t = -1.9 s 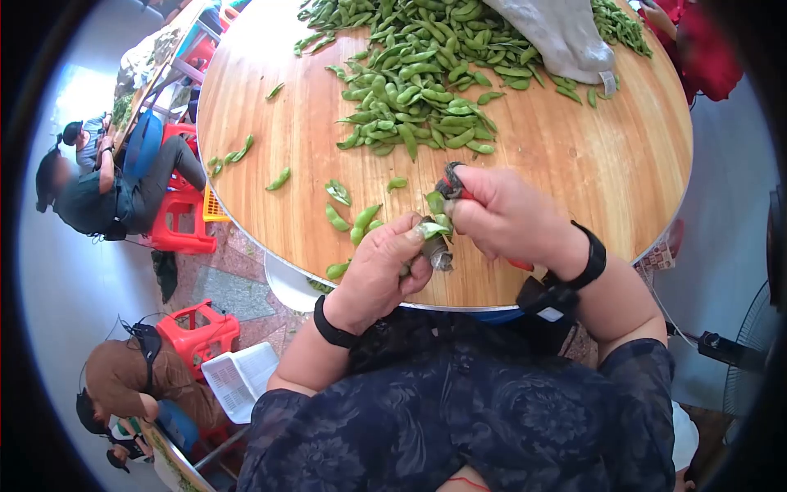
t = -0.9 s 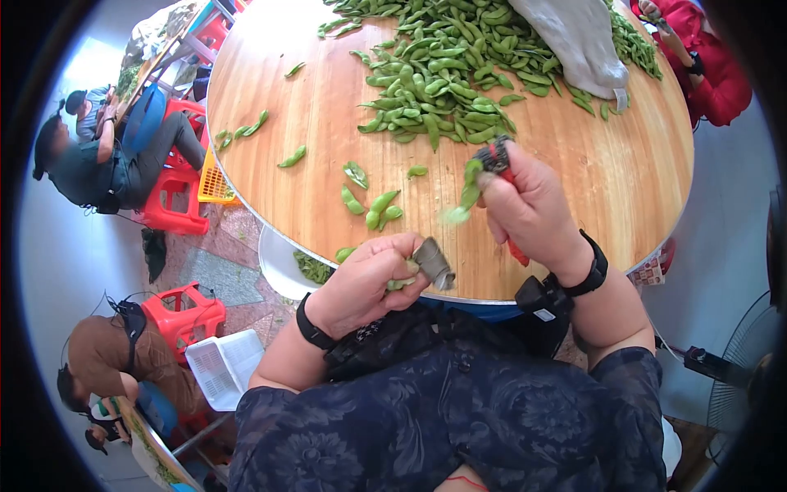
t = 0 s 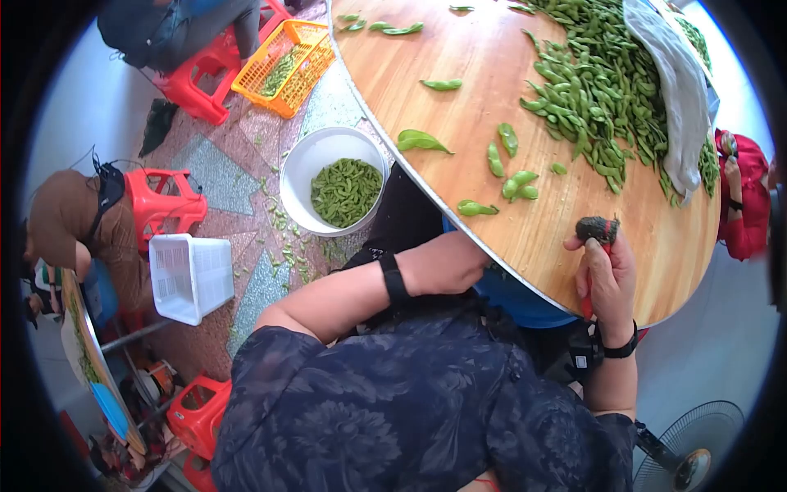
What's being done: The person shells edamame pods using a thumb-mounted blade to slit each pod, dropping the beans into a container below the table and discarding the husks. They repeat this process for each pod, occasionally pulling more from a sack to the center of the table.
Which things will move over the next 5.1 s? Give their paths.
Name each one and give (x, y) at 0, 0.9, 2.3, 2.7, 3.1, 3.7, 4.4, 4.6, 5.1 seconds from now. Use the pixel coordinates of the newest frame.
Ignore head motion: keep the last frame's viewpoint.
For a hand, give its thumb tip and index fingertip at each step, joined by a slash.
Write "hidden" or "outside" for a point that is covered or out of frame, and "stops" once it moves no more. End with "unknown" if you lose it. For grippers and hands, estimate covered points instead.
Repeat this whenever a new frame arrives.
red-handled small blade: (590, 280) (573, 286) (594, 310) (594, 311) (593, 314) (596, 313) (607, 275) (608, 262) (609, 285)
blue plastic basin: (516, 295) (516, 295) (507, 284) (506, 283) (505, 282) (537, 307) (551, 314) stops
left hand: (475, 262)/(502, 248) (449, 236)/(455, 189) (470, 255)/(472, 240) (465, 248)/(469, 236) (465, 241)/(471, 229) (525, 295)/(535, 274) (489, 329)/(491, 322) (525, 348)/(540, 341) (544, 242)/(586, 228)
right hand: (592, 241)/(584, 228) (583, 237)/(574, 229) (594, 281)/(588, 268) (593, 281)/(587, 266) (592, 281)/(587, 268) (594, 283)/(590, 271) (598, 275)/(602, 279) (598, 262)/(607, 266) (596, 284)/(605, 285)

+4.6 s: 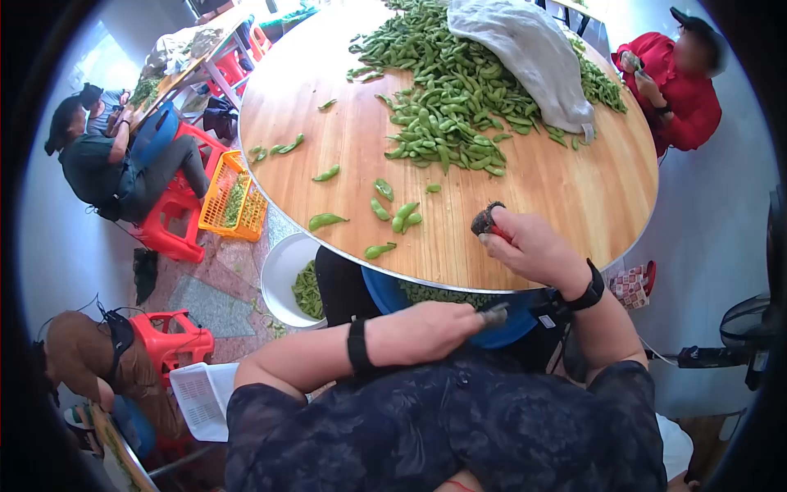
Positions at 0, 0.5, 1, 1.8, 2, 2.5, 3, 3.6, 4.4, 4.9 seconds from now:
red-handled small blade: (499, 232) (517, 250) (513, 195) (528, 178) (525, 181) (523, 190) (521, 158) (510, 174) hidden hidden
green edamame pod: hidden hidden hidden (499, 142) (499, 138) (499, 142) (517, 143) (497, 159) (491, 158) (464, 198)
left hand: (466, 337)/(476, 326) (440, 248)/(466, 219) (254, 212)/(248, 189) (486, 161)/(485, 179) (483, 162)/(479, 179) (483, 168)/(475, 178) (493, 169)/(481, 180) (487, 171)/(495, 188) (456, 167)/(469, 160) (473, 151)/(485, 170)
right hand: (488, 238)/(502, 236) (503, 256)/(515, 253) (501, 202)/(515, 200) (507, 145)/(502, 141) (509, 152)/(502, 155) (503, 161)/(491, 160) (511, 160)/(511, 162) (501, 174)/(506, 165) (493, 187)/(495, 168) (508, 152)/(506, 132)

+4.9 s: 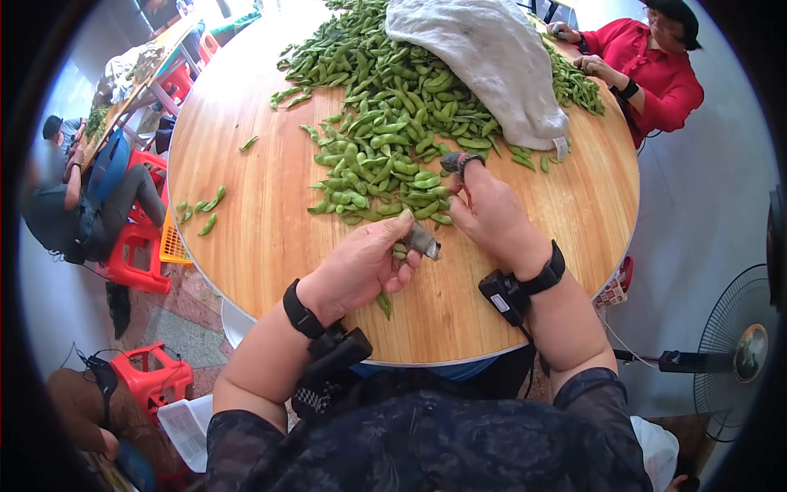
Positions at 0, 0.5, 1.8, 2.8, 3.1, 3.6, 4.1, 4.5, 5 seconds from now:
red-handled small blade: hidden (477, 242) hidden (461, 242) (460, 249) (462, 243) (465, 236) (466, 231) (470, 256)
green edamame pod: hidden (424, 210) hidden (426, 251) (422, 249) (420, 260) (418, 270) stops
left hand: (406, 212)/(423, 235) (419, 224)/(422, 244) (434, 243)/(429, 258) (419, 256)/(433, 254) (430, 258)/(440, 251) (422, 262)/(436, 253) (373, 213)/(384, 210) (409, 211)/(415, 224) (426, 241)/(433, 255)
right hand: (457, 198)/(454, 171) (457, 209)/(451, 206) (435, 251)/(446, 249) (443, 249)/(431, 237) (444, 251)/(441, 227) (426, 275)/(426, 251) (438, 201)/(443, 181) (432, 194)/(431, 176) (449, 227)/(441, 224)

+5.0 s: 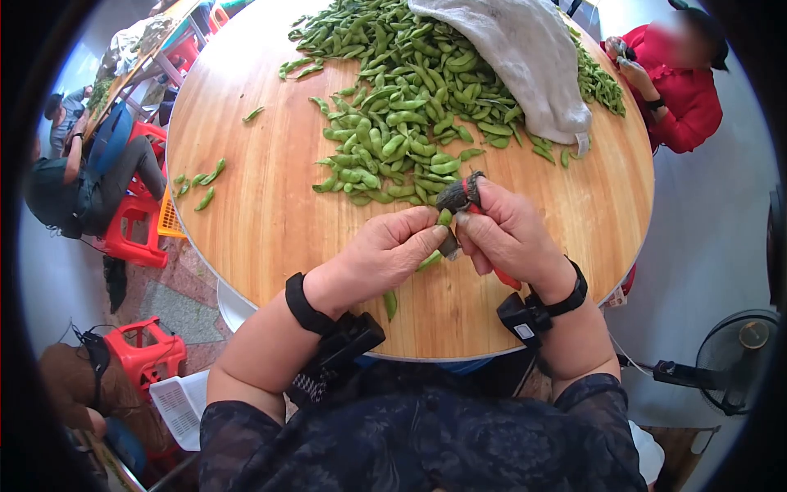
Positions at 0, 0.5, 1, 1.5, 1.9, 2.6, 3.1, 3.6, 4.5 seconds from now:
red-handled small blade: (489, 250) (466, 222) (478, 245) (491, 269) (494, 250) (500, 217) (493, 253) (500, 271) (471, 219)
green edamame pod: (444, 219) (445, 221) (455, 219) (437, 241) (415, 305) stops
green edamame pod: hidden hidden hidden hidden hidden (455, 236) (449, 203) (460, 227) (444, 211)
left hand: (443, 230)/(449, 246) (439, 234)/(431, 235) (447, 227)/(439, 246) (436, 240)/(432, 259) (383, 195)/(395, 192) (448, 244)/(454, 258) (440, 225)/(448, 236) (443, 249)/(439, 271) (443, 238)/(434, 221)
right hand: (469, 217)/(460, 212) (459, 228)/(460, 214) (472, 224)/(465, 218) (449, 247)/(454, 245) (472, 187)/(475, 171) (478, 225)/(466, 193) (471, 215)/(451, 210) (471, 228)/(455, 232) (458, 221)/(460, 227)

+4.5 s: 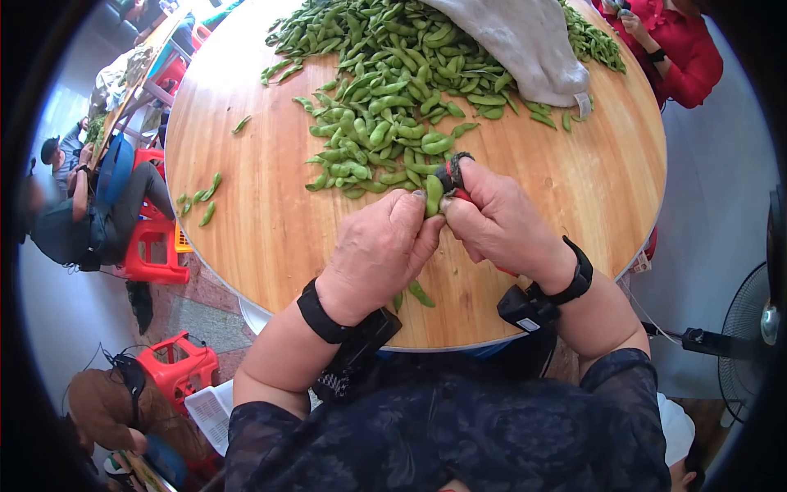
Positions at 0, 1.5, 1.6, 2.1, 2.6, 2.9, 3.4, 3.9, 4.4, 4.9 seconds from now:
red-handled small blade: (465, 199) hidden hidden hidden hidden hidden (473, 197) (495, 187) (490, 174) (494, 193)
green edamame pod: (433, 194) hidden hidden (430, 222) (427, 230) (415, 251) (411, 273) stops
left hand: (438, 223)/(425, 207) (428, 202)/(444, 230) (429, 207)/(445, 237) (432, 228)/(416, 232) (421, 228)/(425, 231) (354, 161)/(366, 185) (388, 200)/(418, 184) (359, 167)/(385, 158) (355, 159)/(372, 158) (369, 166)/(383, 171)
right hand: (450, 203)/(454, 209) (451, 216)/(463, 209) (453, 216)/(462, 208) (449, 221)/(460, 219) (439, 235)/(454, 227) (437, 244)/(448, 232) (440, 194)/(445, 163) (467, 186)/(467, 159) (463, 173)/(467, 151) (439, 196)/(434, 187)

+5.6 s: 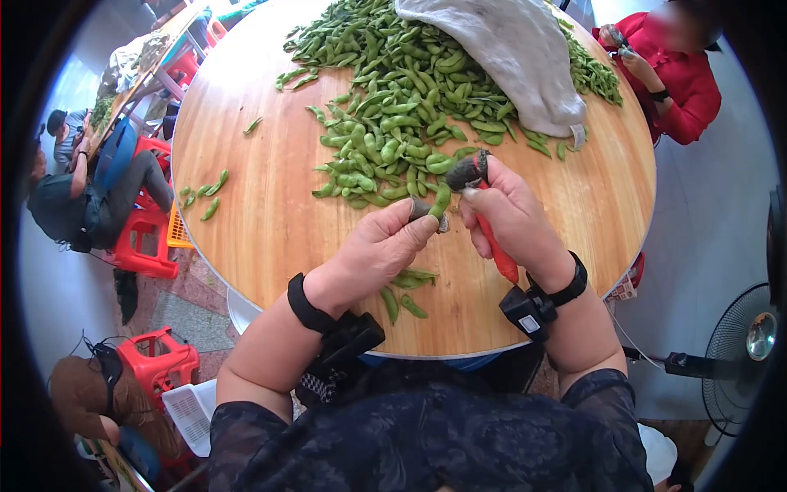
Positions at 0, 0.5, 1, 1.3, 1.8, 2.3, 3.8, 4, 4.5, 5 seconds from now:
red-handled small blade: (494, 240) (491, 252) (499, 252) (494, 255) (485, 258) (476, 261) hidden (487, 208) (505, 234) (487, 258)
green edamame pod: (440, 200) (442, 208) (461, 209) (455, 211) (447, 215) (440, 218) (422, 260) stops
green edamame pod: hidden hidden hidden hidden hidden hidden hidden (442, 202) (445, 222) (441, 209)
left hand: (435, 224)/(445, 231) (431, 232)/(420, 243) (441, 238)/(434, 255) (440, 240)/(428, 253) (430, 215)/(438, 249) (429, 225)/(439, 242) (386, 191)/(404, 196) (402, 195)/(414, 219) (438, 245)/(442, 267) (432, 230)/(416, 242)
right hand: (463, 189)/(457, 187) (461, 219)/(442, 214) (467, 209)/(455, 208) (444, 237)/(457, 232) (445, 216)/(450, 217) (449, 216)/(444, 221) (445, 197)/(450, 180) (462, 203)/(460, 184) (472, 214)/(459, 194) (461, 220)/(449, 216)

